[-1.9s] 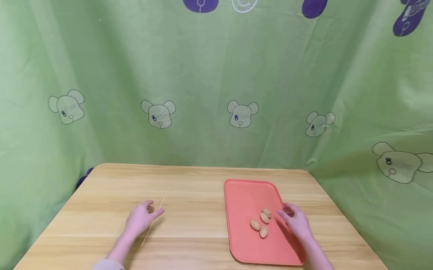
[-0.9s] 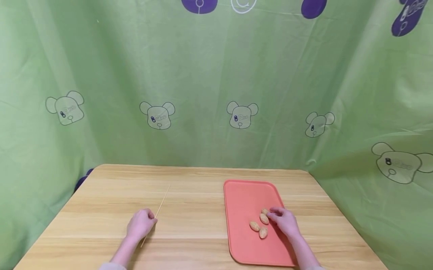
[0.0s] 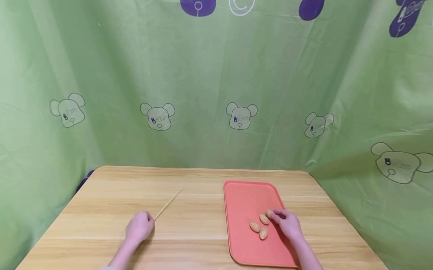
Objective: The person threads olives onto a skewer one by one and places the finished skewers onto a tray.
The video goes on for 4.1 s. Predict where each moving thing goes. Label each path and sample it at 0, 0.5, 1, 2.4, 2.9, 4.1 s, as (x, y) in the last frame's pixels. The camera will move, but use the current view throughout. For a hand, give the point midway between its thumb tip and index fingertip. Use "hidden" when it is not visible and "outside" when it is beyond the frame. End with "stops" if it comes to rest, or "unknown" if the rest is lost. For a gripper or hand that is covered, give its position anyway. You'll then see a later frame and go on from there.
thin wooden skewer: (162, 211) (170, 205) (177, 207) (195, 222) stops
tan olive: (270, 214) (270, 211) (261, 209) (238, 215) (238, 218) (236, 219)
left hand: (164, 220) (169, 215) (174, 216) (185, 224) stops
right hand: (281, 211) (282, 209) (273, 207) (249, 215) (247, 215) (245, 217)

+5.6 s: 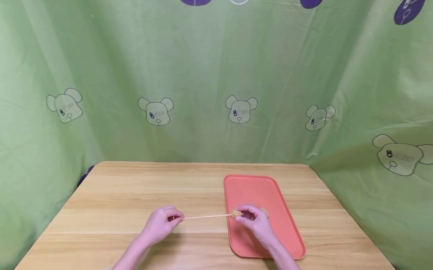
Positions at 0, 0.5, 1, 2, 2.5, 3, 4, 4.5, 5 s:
thin wooden skewer: (205, 216) (205, 216) (205, 211) (205, 209) (206, 209) (207, 210) (211, 212) (214, 213) (219, 214)
tan olive: (236, 214) (239, 214) (243, 212) (240, 208) (239, 207) (235, 209) (227, 211) (221, 213) (216, 215)
left hand: (195, 218) (194, 215) (191, 212) (187, 212) (190, 212) (192, 213) (195, 215) (199, 215) (202, 217)
right hand: (246, 212) (249, 213) (254, 210) (251, 206) (250, 205) (248, 206) (240, 209) (234, 211) (229, 212)

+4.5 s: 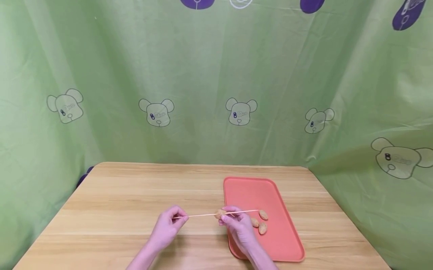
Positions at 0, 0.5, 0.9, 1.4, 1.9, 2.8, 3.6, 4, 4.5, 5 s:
thin wooden skewer: (214, 214) (218, 215) (220, 217) (222, 218) (222, 218) (223, 220) (220, 215) (216, 214) (203, 206) (204, 202)
tan olive: (221, 214) (216, 216) (213, 218) (211, 220) (209, 220) (209, 222) (207, 217) (205, 217) (192, 211) (193, 208)
left hand: (199, 217) (201, 218) (203, 220) (205, 221) (207, 221) (208, 223) (206, 219) (203, 218) (190, 214) (192, 212)
right hand: (233, 212) (228, 214) (225, 216) (223, 218) (221, 218) (223, 215) (221, 213) (222, 211) (262, 206) (280, 218)

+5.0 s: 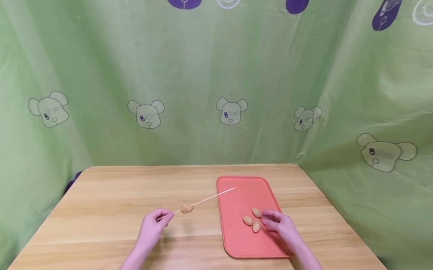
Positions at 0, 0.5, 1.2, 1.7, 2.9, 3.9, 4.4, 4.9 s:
thin wooden skewer: (197, 203) (196, 206) (195, 207) (196, 207) (194, 211) (192, 221) stops
tan olive: (187, 209) (185, 212) (185, 213) (185, 213) (183, 216) (179, 225) stops
tan olive: (256, 227) (256, 227) (257, 226) (255, 220) (241, 216) (237, 214) (236, 215) (236, 218)
left hand: (185, 213) (183, 215) (183, 216) (183, 216) (182, 219) (177, 226) stops
right hand: (272, 215) (268, 220) (267, 222) (265, 216) (251, 214) (248, 212) (247, 213) (246, 217)

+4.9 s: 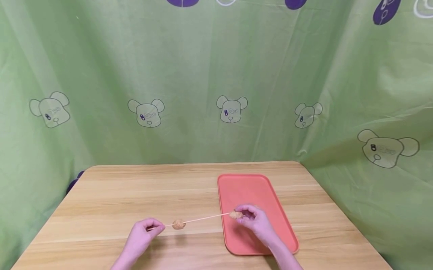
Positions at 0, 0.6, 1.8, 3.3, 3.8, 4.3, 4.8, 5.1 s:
thin wooden skewer: (193, 221) (194, 220) (193, 219) (196, 219) (197, 219) (199, 219) stops
tan olive: (179, 224) (181, 224) (180, 223) (184, 222) (184, 222) (187, 223) stops
tan olive: (236, 215) (234, 217) (234, 214) (228, 215) (227, 215) (226, 215) (224, 217) (221, 217)
left hand: (176, 226) (178, 225) (177, 224) (181, 223) (182, 223) (183, 223) (186, 223) (187, 223)
right hand: (247, 214) (245, 216) (245, 211) (239, 213) (239, 213) (239, 213) (236, 214) (234, 214)

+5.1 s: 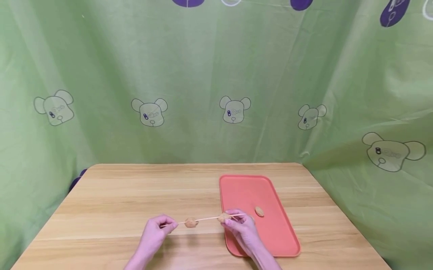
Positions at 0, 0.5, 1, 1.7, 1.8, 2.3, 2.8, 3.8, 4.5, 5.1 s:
thin wooden skewer: (203, 220) (204, 219) (205, 218) (205, 219) (205, 219) (205, 220) (205, 221) (202, 216) (194, 214) (193, 215)
tan olive: (191, 223) (192, 222) (193, 222) (194, 223) (194, 223) (194, 223) (195, 224) (191, 221) (183, 219) (181, 220)
tan olive: (223, 218) (221, 219) (218, 218) (213, 220) (212, 219) (210, 221) (209, 222) (205, 218) (198, 214) (196, 216)
right hand: (236, 216) (233, 217) (230, 216) (226, 217) (225, 217) (221, 218) (221, 219) (223, 220) (277, 209) (268, 207)

